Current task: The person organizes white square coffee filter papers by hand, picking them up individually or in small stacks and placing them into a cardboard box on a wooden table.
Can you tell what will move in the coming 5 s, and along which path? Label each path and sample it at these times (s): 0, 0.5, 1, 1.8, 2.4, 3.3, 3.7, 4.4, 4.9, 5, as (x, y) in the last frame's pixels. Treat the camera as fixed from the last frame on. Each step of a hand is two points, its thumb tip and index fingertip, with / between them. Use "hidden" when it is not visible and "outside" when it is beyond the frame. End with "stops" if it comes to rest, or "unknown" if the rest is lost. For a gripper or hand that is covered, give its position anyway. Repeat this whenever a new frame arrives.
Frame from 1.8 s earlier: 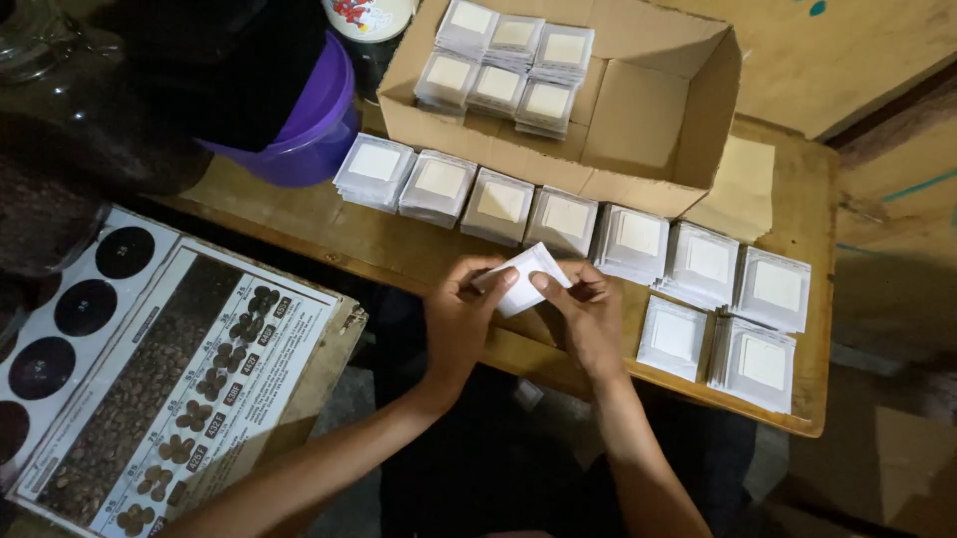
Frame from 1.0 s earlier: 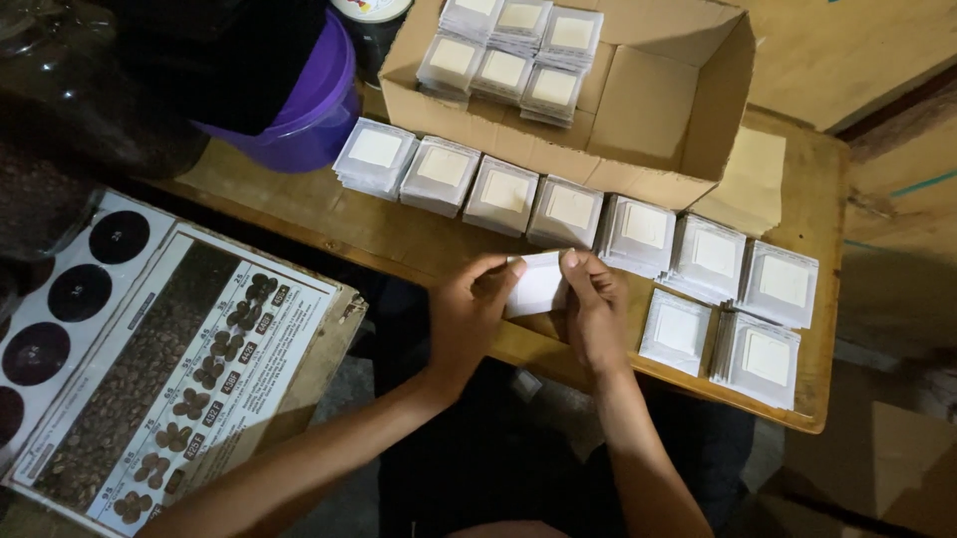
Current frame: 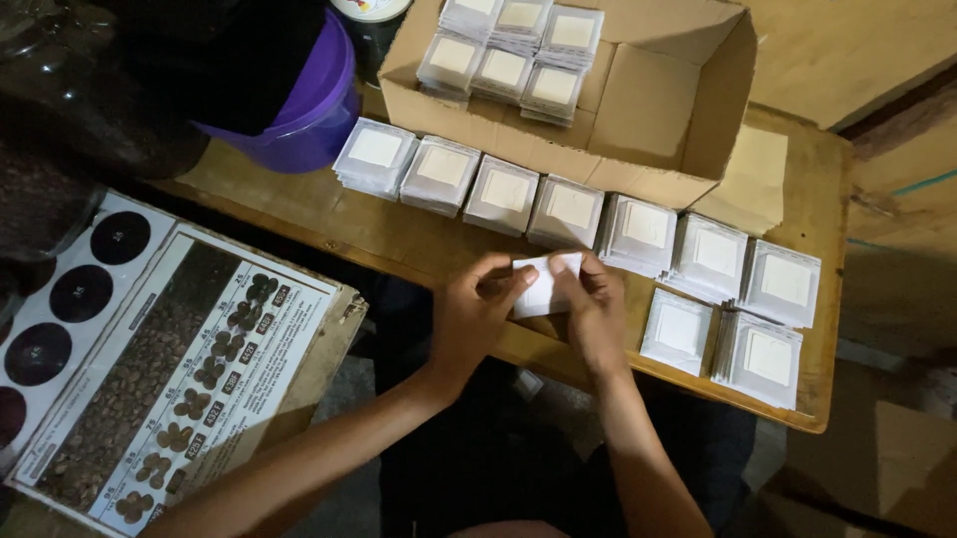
white square coffee filter: (546, 284) (528, 272) (510, 256) (510, 253) (524, 255) (541, 255) (563, 259) (543, 271) (526, 259) (523, 257)
left hand: (536, 275)/(527, 270) (509, 253)/(508, 261) (506, 248)/(499, 258) (508, 244)/(493, 263) (533, 262)/(506, 267) (540, 263)/(529, 250) (533, 272)/(527, 248) (546, 274)/(534, 254) (527, 261)/(514, 253) (527, 258)/(510, 246)
right hand: (552, 254)/(547, 266) (546, 251)/(542, 260) (529, 265)/(528, 280) (538, 259)/(537, 272) (510, 292)/(536, 269) (544, 257)/(552, 259) (577, 256)/(556, 235) (541, 270)/(553, 265) (516, 279)/(522, 275) (521, 274)/(520, 274)

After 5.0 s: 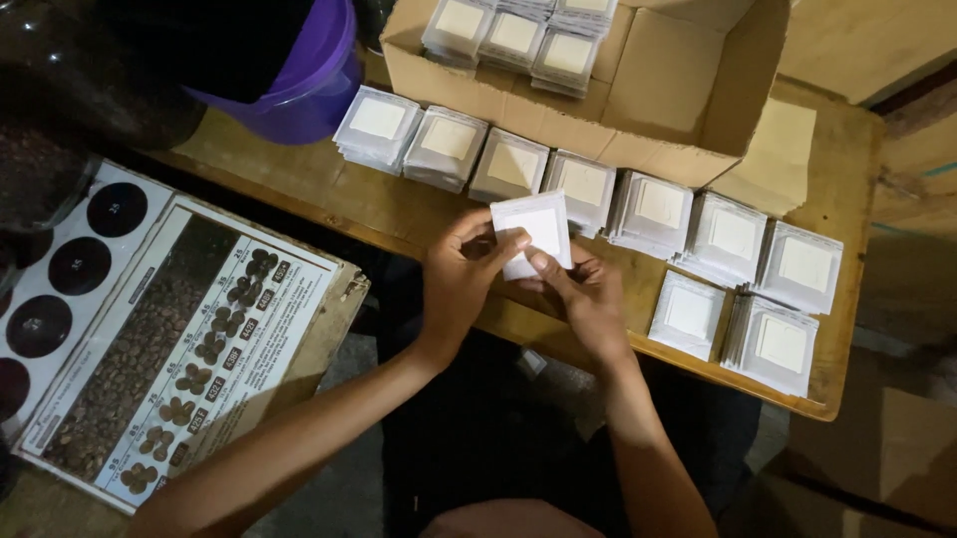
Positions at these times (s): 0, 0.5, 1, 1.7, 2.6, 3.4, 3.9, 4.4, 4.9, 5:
white square coffee filter: (531, 235) (518, 248) (520, 241) (547, 234) (560, 238) (715, 291) (797, 342) (784, 341) stops
left hand: (535, 236)/(517, 223) (527, 232)/(519, 229) (506, 216)/(511, 221) (546, 253)/(519, 226) (558, 283)/(537, 249) (618, 318)/(612, 318) (766, 341)/(772, 320) (774, 350)/(779, 323) (778, 321)/(782, 298) (764, 292)/(773, 268)
right hand: (527, 253)/(527, 253) (518, 266)/(519, 272) (536, 247)/(523, 266) (567, 230)/(547, 244) (584, 242)/(583, 243) (754, 308)/(801, 284) (839, 349)/(874, 349) (835, 346)/(863, 345) (901, 354)/(910, 353) (927, 349)/(926, 348)

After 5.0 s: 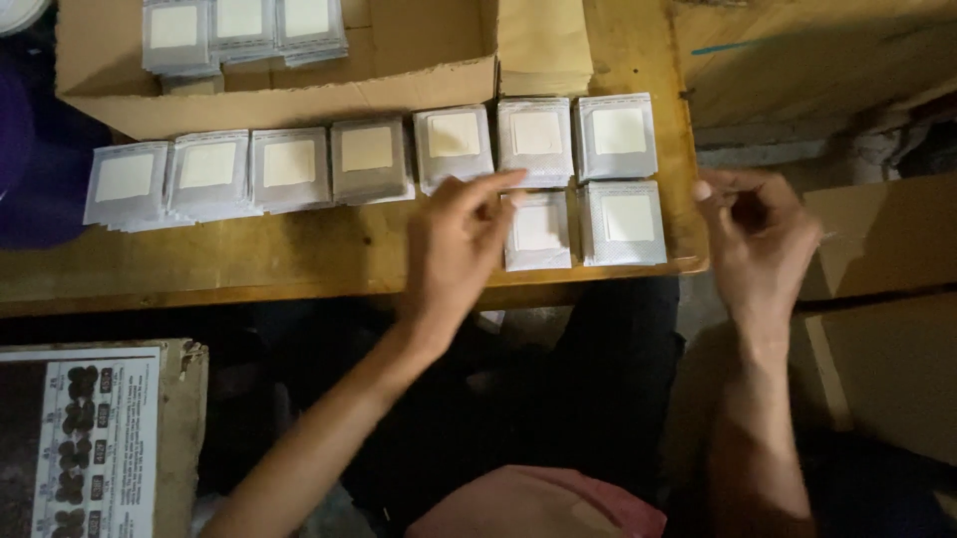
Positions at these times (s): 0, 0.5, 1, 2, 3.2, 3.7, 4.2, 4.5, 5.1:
white square coffee filter: (308, 16) (308, 16) (308, 16) (308, 16) (327, 226) (342, 245) (343, 251) (340, 251) (335, 255)
left hand: (519, 201)/(516, 172) (137, 88)/(148, 58) (140, 44)/(159, 24) (221, 37)/(229, 28) (263, 228)/(269, 228) (267, 232)/(275, 231) (277, 229)/(284, 233) (274, 229)/(287, 240) (256, 226)/(282, 235)
right hand: (701, 184)/(711, 180) (507, 104)/(511, 77) (293, 0)/outside (332, 59)/(349, 9) (267, 232)/(275, 217) (318, 208)/(315, 231) (313, 217)/(316, 226) (307, 209)/(308, 230) (296, 212)/(295, 230)

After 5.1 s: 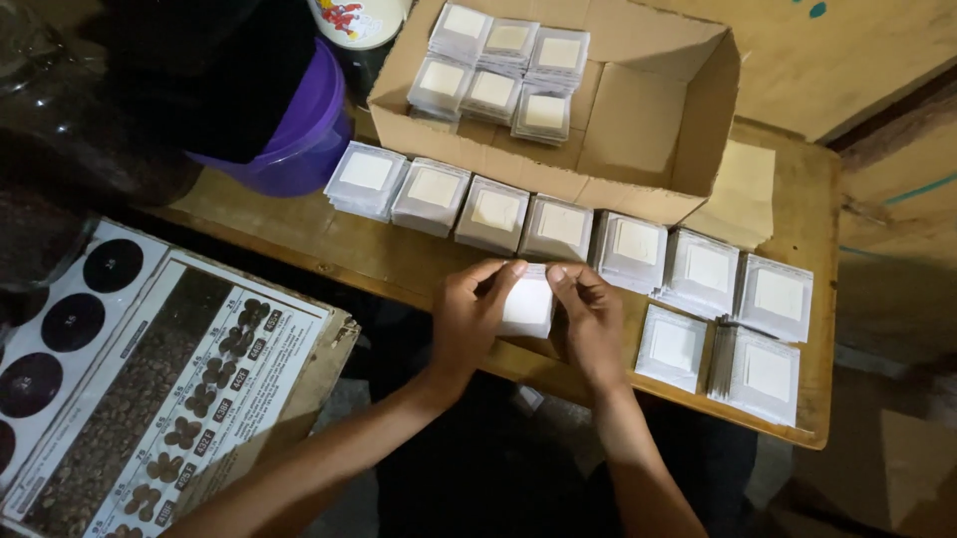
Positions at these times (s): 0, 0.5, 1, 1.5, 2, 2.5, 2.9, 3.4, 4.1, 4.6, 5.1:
white square coffee filter: (526, 300) (518, 277) (515, 270) (535, 268) (526, 258) (525, 258) (524, 252) (524, 253) (560, 296) (548, 288) (571, 283)
left hand: (524, 262)/(529, 275) (526, 269)/(517, 276) (534, 265)/(517, 264) (531, 274)/(514, 258) (522, 265)/(500, 252) (519, 265)/(491, 254) (516, 263)/(489, 244) (518, 262)/(488, 244) (553, 304)/(534, 278) (534, 276)/(527, 279) (556, 305)/(537, 302)
right hand: (553, 262)/(543, 275) (531, 283)/(532, 287) (527, 289)/(528, 283) (514, 293)/(532, 272) (540, 274)/(532, 279) (527, 288)/(532, 275) (545, 276)/(542, 267) (576, 268)/(559, 285) (559, 260)/(559, 272) (537, 283)/(547, 282) (568, 264)/(568, 266)

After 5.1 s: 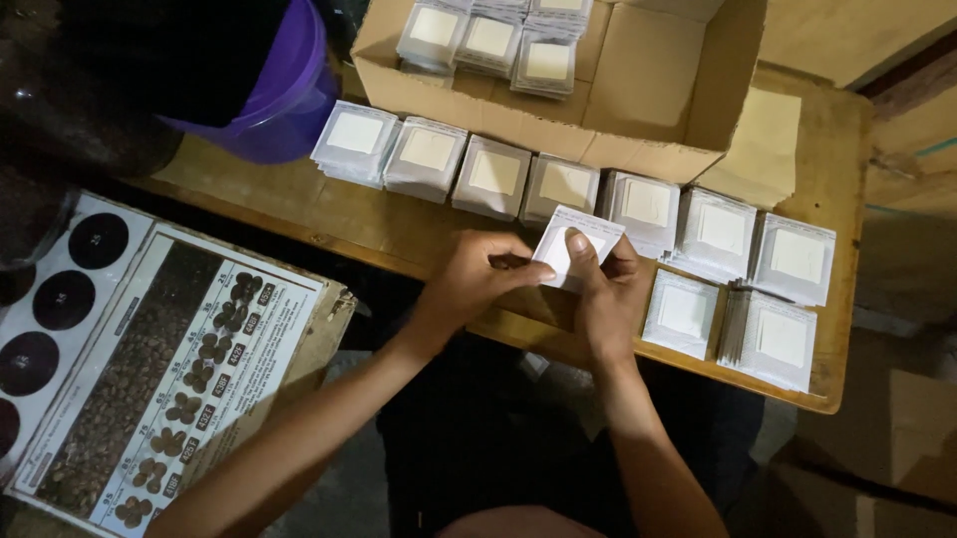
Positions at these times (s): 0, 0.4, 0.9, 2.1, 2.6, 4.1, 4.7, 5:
white square coffee filter: (576, 250) (573, 249) (556, 269) (531, 239) (541, 234) (543, 247) (545, 238) (557, 246)
left hand: (560, 274)/(540, 271) (559, 271)/(538, 286) (543, 276)/(557, 290) (538, 236)/(524, 219) (539, 239)/(524, 222) (527, 235)/(523, 238) (538, 245)/(525, 227) (553, 271)/(544, 244)
right hand: (572, 229)/(573, 232) (578, 228)/(576, 243) (564, 260)/(568, 215) (535, 254)/(540, 242) (530, 263)/(544, 247) (545, 249)/(549, 255) (560, 252)/(567, 248) (574, 255)/(578, 245)

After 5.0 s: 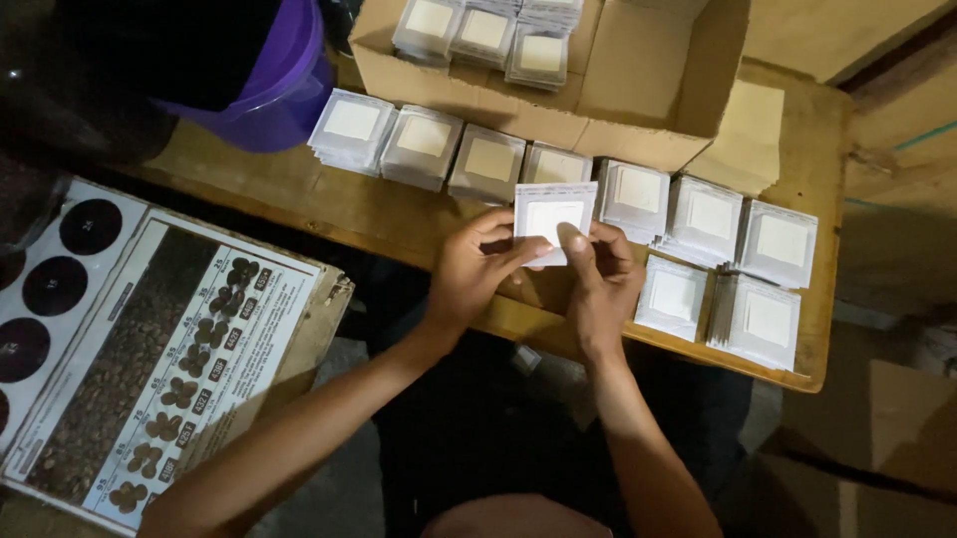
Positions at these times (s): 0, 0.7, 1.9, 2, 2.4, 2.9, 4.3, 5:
white square coffee filter: (553, 224) (530, 252) (817, 310) (835, 325) (800, 328) (799, 324) (767, 328) (767, 328)
left hand: (549, 249)/(540, 224) (521, 237)/(518, 234) (718, 292)/(717, 285) (732, 310)/(745, 295) (780, 325)/(773, 300) (778, 321)/(770, 300) (495, 51)/(522, 39) (493, 55)/(505, 40)
right hand: (569, 233)/(573, 224) (552, 255)/(558, 252) (849, 322)/(886, 303) (870, 333)/(903, 315) (838, 329)/(859, 320) (830, 326)/(855, 317) (717, 133)/(719, 114) (569, 55)/(569, 46)

